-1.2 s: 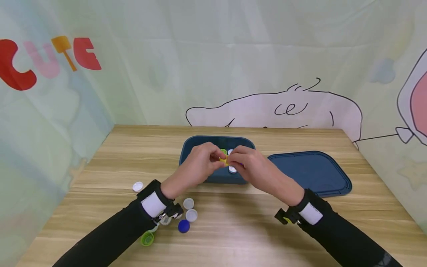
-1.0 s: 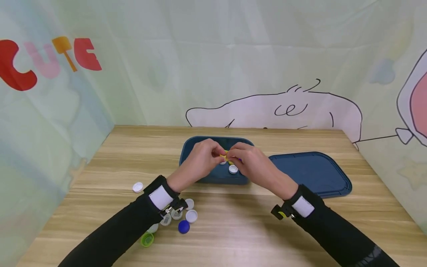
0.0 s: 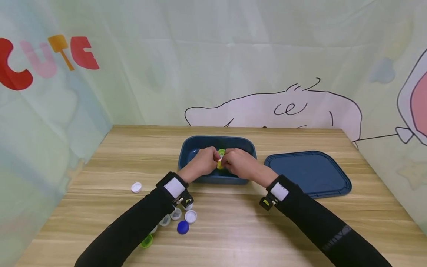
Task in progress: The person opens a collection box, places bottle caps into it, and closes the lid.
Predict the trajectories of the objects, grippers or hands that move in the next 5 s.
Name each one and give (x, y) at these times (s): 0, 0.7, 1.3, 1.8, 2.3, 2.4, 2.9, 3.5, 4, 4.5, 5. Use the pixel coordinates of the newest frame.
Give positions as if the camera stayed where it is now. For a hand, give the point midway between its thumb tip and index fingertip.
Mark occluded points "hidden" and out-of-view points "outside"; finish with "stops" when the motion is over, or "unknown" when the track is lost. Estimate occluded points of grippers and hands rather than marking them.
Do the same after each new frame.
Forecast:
white bottle cap: (189, 206) (189, 206) (189, 206) (189, 206) (189, 206) (189, 206) (189, 206) (190, 193) (203, 159) (211, 148) (210, 151)
left hand: (221, 160) (222, 161) (217, 158) (195, 189) (191, 202) (191, 203) (191, 207) (193, 196) (207, 163) (214, 150) (209, 150)
right hand: (228, 165) (227, 166) (222, 164) (204, 189) (195, 202) (195, 203) (196, 203) (198, 195) (210, 164) (218, 151) (219, 151)

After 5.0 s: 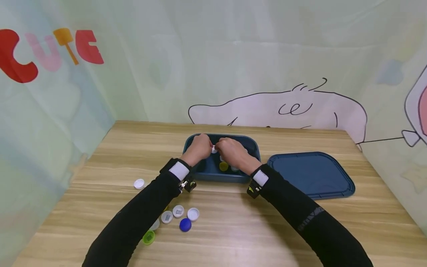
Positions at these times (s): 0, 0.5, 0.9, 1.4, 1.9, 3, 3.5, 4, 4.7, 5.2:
white bottle cap: (193, 214) (193, 214) (193, 214) (193, 214) (193, 214) (198, 207) (206, 177) (215, 147) (213, 156) (214, 157)
left hand: (212, 148) (215, 150) (218, 147) (210, 157) (199, 200) (206, 206) (214, 179) (220, 151) (216, 152) (216, 152)
right hand: (222, 150) (224, 150) (222, 148) (218, 154) (205, 201) (205, 209) (214, 182) (221, 151) (221, 155) (221, 155)

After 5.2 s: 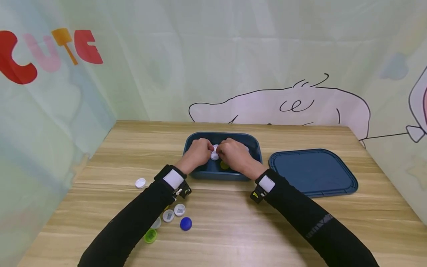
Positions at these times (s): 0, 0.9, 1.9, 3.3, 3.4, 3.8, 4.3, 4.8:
translucent white bottle cap: (179, 210) (179, 210) (180, 210) (202, 167) (205, 163) (213, 159) stops
left hand: (217, 150) (198, 169) (183, 209) (207, 169) (210, 164) (217, 158) (214, 152) (214, 155)
right hand: (222, 154) (217, 151) (189, 209) (209, 169) (211, 164) (219, 159) stops

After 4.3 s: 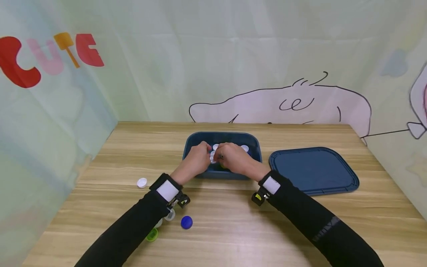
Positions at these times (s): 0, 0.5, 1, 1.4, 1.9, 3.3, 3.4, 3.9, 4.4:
dark blue bottle cap: (187, 222) (187, 222) (187, 222) (187, 222) (187, 222) (188, 224) (188, 224) (191, 183) (200, 142)
left hand: (214, 152) (214, 154) (215, 154) (216, 154) (203, 184) (190, 227) (190, 226) (195, 185) (203, 146)
right hand: (221, 161) (221, 161) (221, 159) (217, 159) (203, 187) (194, 225) (194, 224) (195, 186) (204, 147)

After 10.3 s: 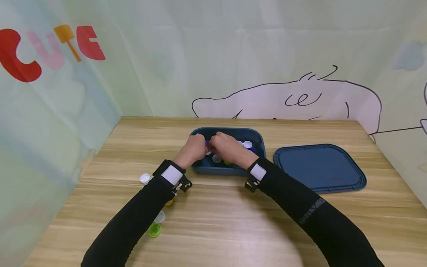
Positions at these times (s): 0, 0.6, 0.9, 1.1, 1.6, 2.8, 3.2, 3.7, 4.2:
white bottle cap: (145, 178) (145, 178) (145, 178) (145, 178) hidden (148, 178) (153, 174) (169, 159) (199, 151)
left hand: (209, 148) (210, 149) (210, 149) (209, 149) (195, 149) (156, 177) (160, 173) (177, 160) (202, 152)
right hand: (215, 149) (218, 149) (216, 147) (216, 146) (202, 152) (165, 185) (164, 177) (178, 162) (207, 154)

